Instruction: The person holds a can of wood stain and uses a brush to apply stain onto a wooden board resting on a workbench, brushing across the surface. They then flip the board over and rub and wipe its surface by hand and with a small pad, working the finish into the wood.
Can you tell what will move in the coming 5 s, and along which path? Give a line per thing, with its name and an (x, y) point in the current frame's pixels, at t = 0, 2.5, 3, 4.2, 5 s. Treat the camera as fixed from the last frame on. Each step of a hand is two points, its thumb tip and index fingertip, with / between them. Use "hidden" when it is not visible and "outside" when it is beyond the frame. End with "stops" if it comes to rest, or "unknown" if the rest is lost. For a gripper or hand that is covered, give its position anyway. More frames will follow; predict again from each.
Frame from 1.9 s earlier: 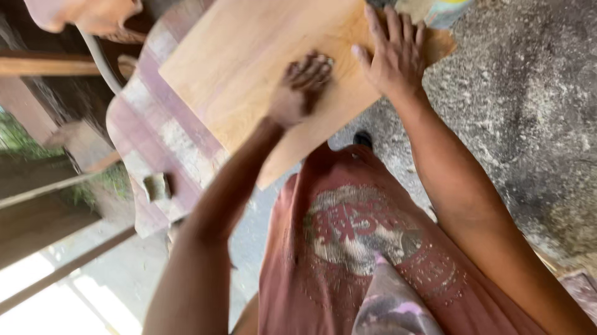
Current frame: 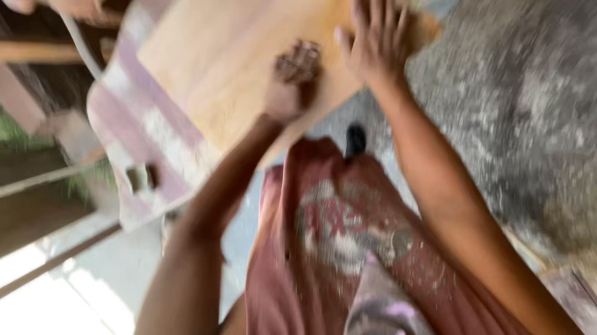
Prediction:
small dark sanding pad: (303, 61) (304, 86) (221, 148) (302, 44) (293, 49)
left hand: (296, 73)/(298, 48) (310, 95)/(311, 69) (225, 155)/(223, 144) (224, 95)/(204, 70) (229, 99)/(213, 77)
right hand: (337, 33)/outside (347, 12)/outside (344, 34)/outside (288, 45)/(270, 15) (271, 61)/(271, 35)

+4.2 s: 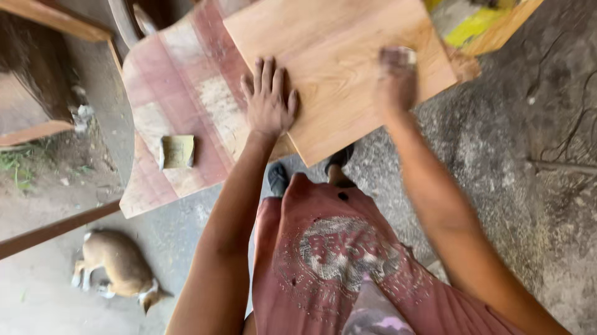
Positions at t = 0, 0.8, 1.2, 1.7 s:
small dark sanding pad: (398, 58) (377, 62) (376, 64) (334, 91)
right hand: (384, 56)/(378, 28) (353, 68)/(358, 47) (357, 67)/(364, 50) (347, 78)/(338, 63)

